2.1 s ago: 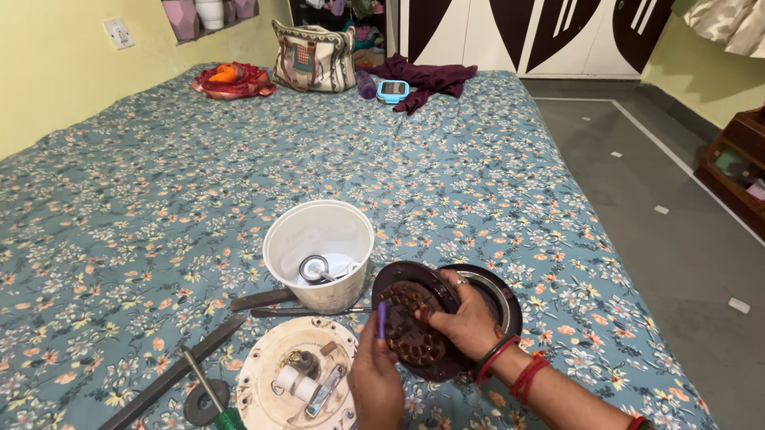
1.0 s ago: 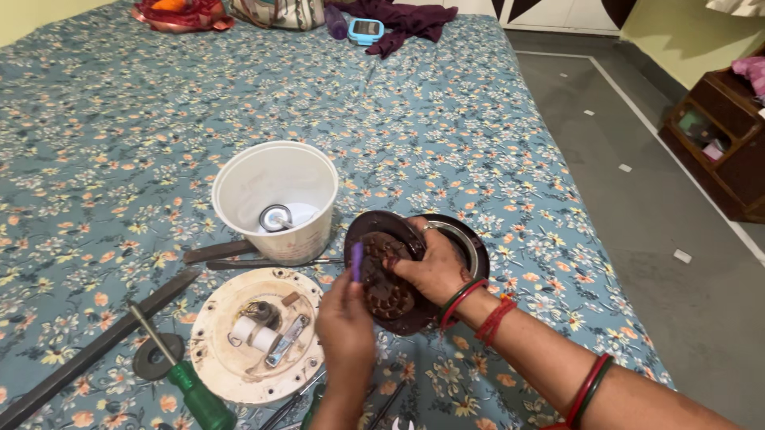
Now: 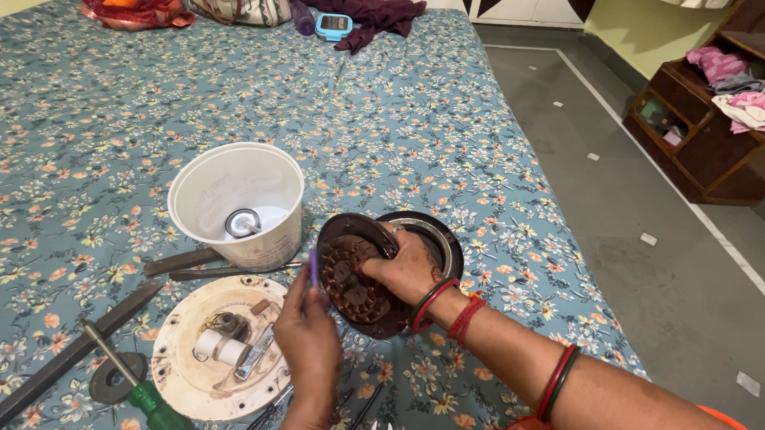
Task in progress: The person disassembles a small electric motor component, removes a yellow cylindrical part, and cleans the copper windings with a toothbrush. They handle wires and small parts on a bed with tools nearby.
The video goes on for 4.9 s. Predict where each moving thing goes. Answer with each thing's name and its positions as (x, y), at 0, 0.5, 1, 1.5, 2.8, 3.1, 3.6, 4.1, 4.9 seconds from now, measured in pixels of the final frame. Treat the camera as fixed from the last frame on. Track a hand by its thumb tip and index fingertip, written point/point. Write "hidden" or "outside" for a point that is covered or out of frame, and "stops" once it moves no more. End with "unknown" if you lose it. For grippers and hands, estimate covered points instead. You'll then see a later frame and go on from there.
dark motor housing with copper windings: (362, 277) (355, 284) (357, 282) (369, 287) (374, 293) stops
purple toothbrush: (314, 275) (326, 261) (332, 264) (341, 265) (347, 265) (321, 271) (331, 265) stops
left hand: (312, 290)/(306, 260) (321, 280)/(316, 251) (321, 280)/(323, 252) (330, 284)/(333, 258) (335, 290)/(337, 255) (313, 284)/(315, 254) (329, 284)/(322, 255) stops
right hand: (361, 265)/(358, 238) (346, 285)/(340, 246) (350, 281)/(347, 240) (353, 275)/(360, 241) (353, 285)/(356, 250) (356, 284)/(356, 251) (356, 282)/(356, 254) (362, 272)/(358, 252) (367, 267)/(359, 250)

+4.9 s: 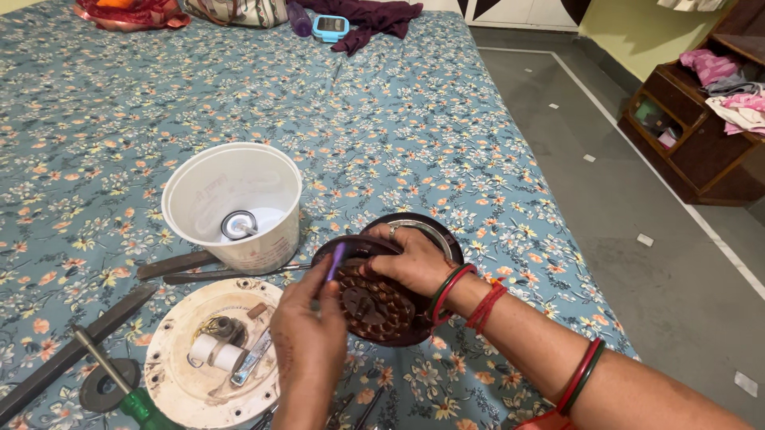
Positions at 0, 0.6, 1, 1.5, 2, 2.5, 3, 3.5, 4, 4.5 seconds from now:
purple toothbrush: (333, 268) (328, 273) (335, 269) (328, 271) (324, 273) (330, 285) (324, 303) (338, 279) (327, 287) (322, 289)
left hand: (330, 283)/(327, 257) (326, 285)/(319, 260) (331, 293)/(328, 269) (325, 283)/(320, 260) (320, 283)/(316, 259) (336, 296)/(323, 267) (340, 310)/(322, 291) (348, 292)/(330, 265) (335, 300)/(322, 275) (329, 301)/(319, 277)
right hand: (367, 269)/(359, 251) (361, 268)/(356, 251) (362, 266)/(359, 251) (359, 269)/(359, 254) (362, 268)/(359, 254) (377, 259)/(362, 250) (379, 252)/(367, 250) (366, 260)/(367, 249) stops

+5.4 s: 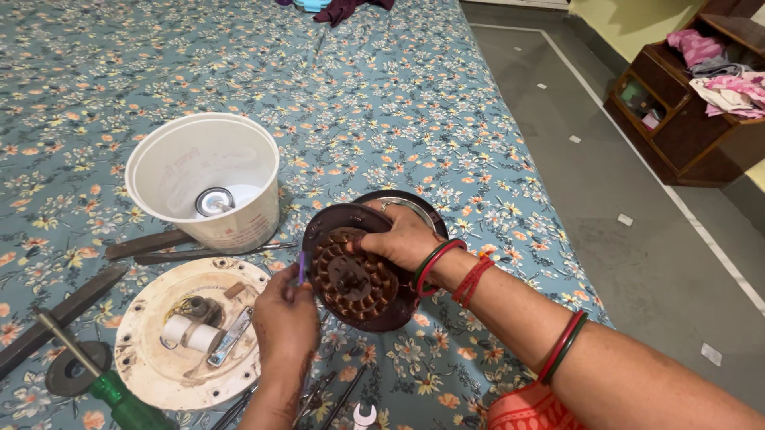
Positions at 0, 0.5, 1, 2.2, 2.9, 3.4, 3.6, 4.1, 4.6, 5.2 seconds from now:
purple toothbrush: (301, 274) (305, 262) (313, 247) (316, 252) (302, 274) (308, 283) (311, 252) (316, 254) (312, 264) (311, 290)
left hand: (308, 279)/(299, 256) (311, 274)/(302, 248) (315, 273)/(310, 243) (315, 271)/(306, 245) (300, 281)/(300, 265) (311, 291)/(312, 281) (314, 270)/(310, 244) (314, 275)/(309, 249) (314, 280)/(309, 255) (319, 300)/(316, 288)
right hand: (356, 246)/(351, 221) (354, 243)/(350, 227) (359, 238)/(352, 227) (365, 222)/(355, 217) (354, 233)/(354, 236) (350, 231)/(354, 231) (347, 232)/(346, 235) (344, 233)/(345, 235) (351, 224)/(346, 232) (354, 231)/(348, 220)

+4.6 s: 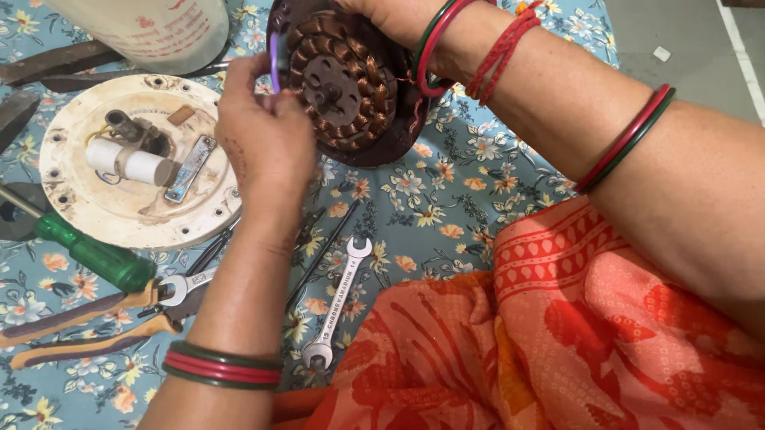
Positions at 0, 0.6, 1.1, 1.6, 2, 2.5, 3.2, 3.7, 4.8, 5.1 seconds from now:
purple toothbrush: (275, 72) (282, 112) (278, 87) (289, 98) (303, 81) (280, 113) (281, 117) (283, 117) (339, 85) (348, 93)
left hand: (282, 95)/(269, 60) (293, 124)/(288, 111) (299, 108)/(279, 91) (302, 110)/(285, 95) (312, 94)/(297, 67) (296, 128)/(284, 121) (292, 133)/(287, 128) (297, 134)/(282, 126) (346, 100)/(338, 69) (344, 114)/(341, 76)
right hand: (323, 2)/(319, 22) (328, 10)/outside (334, 14)/(336, 5) (320, 17)/(332, 5) (338, 11)/(339, 9) (326, 20)/(337, 4) (331, 28)/(338, 7) (332, 16)/outside (321, 16)/outside (325, 11)/outside

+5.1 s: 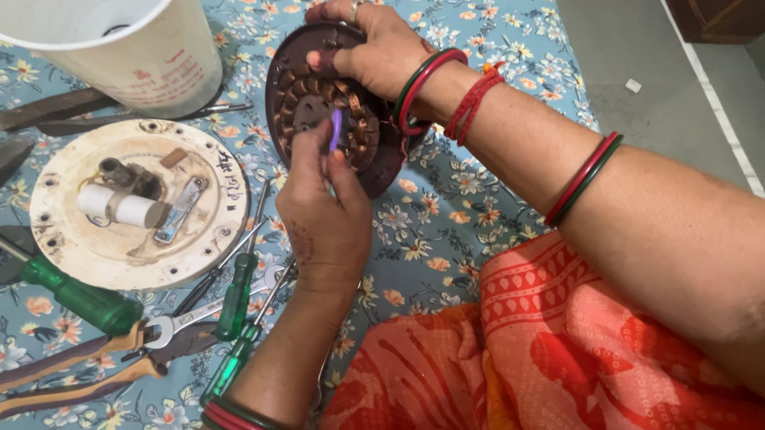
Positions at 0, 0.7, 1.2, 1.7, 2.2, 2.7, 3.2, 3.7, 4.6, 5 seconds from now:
purple toothbrush: (335, 136) (324, 130) (332, 129) (324, 128) (337, 147) (339, 154) (340, 150) (331, 134) (331, 139) (340, 146)
left hand: (331, 155)/(328, 121) (326, 142)/(323, 113) (329, 145)/(329, 117) (321, 138)/(317, 110) (333, 158)/(331, 137) (337, 164)/(337, 142) (336, 164)/(336, 140) (330, 146)/(325, 117) (328, 151)/(329, 129) (337, 157)/(337, 136)
right hand: (313, 62)/(305, 17) (307, 69)/(314, 84) (322, 76)/(331, 52) (324, 74)/(293, 19) (322, 72)/(295, 36) (325, 72)/(292, 34) (315, 73)/(301, 15) (343, 83)/(303, 20) (306, 62)/(310, 25) (322, 72)/(318, 26)

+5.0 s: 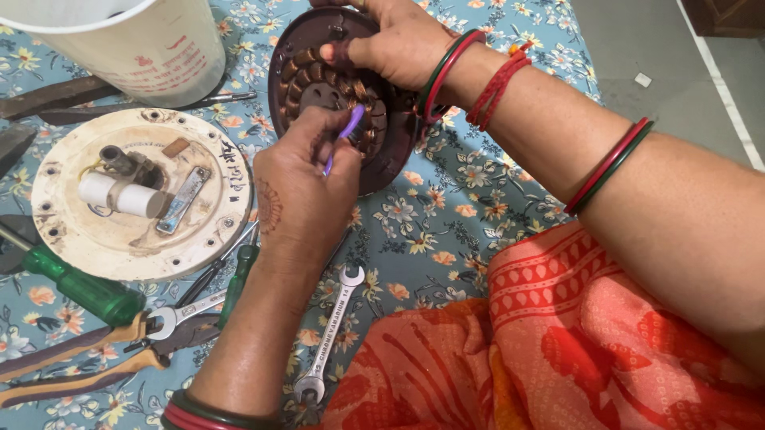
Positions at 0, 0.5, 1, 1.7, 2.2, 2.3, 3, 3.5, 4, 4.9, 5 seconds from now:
purple toothbrush: (347, 131) (341, 110) (338, 105) (360, 132) (364, 136) (367, 147) (367, 133) (369, 149) (351, 137) (346, 118) (352, 130)
left hand: (343, 143)/(344, 121) (338, 120)/(338, 91) (335, 119)/(335, 83) (354, 142)/(354, 119) (361, 148)/(354, 131) (364, 159)/(359, 142) (360, 141)/(359, 123) (359, 154)/(368, 134) (344, 144)/(350, 125) (334, 125)/(341, 98) (343, 141)/(349, 119)
right hand: (329, 56)/(324, 9) (340, 63)/(319, 23) (341, 63)/(315, 10) (322, 63)/(317, 23) (334, 70)/(314, 4) (324, 56)/(311, 20) (331, 57)/(333, 31) (326, 54)/(317, 31) (326, 57)/(320, 28) (352, 83)/(321, 31) (341, 79)/(324, 32)

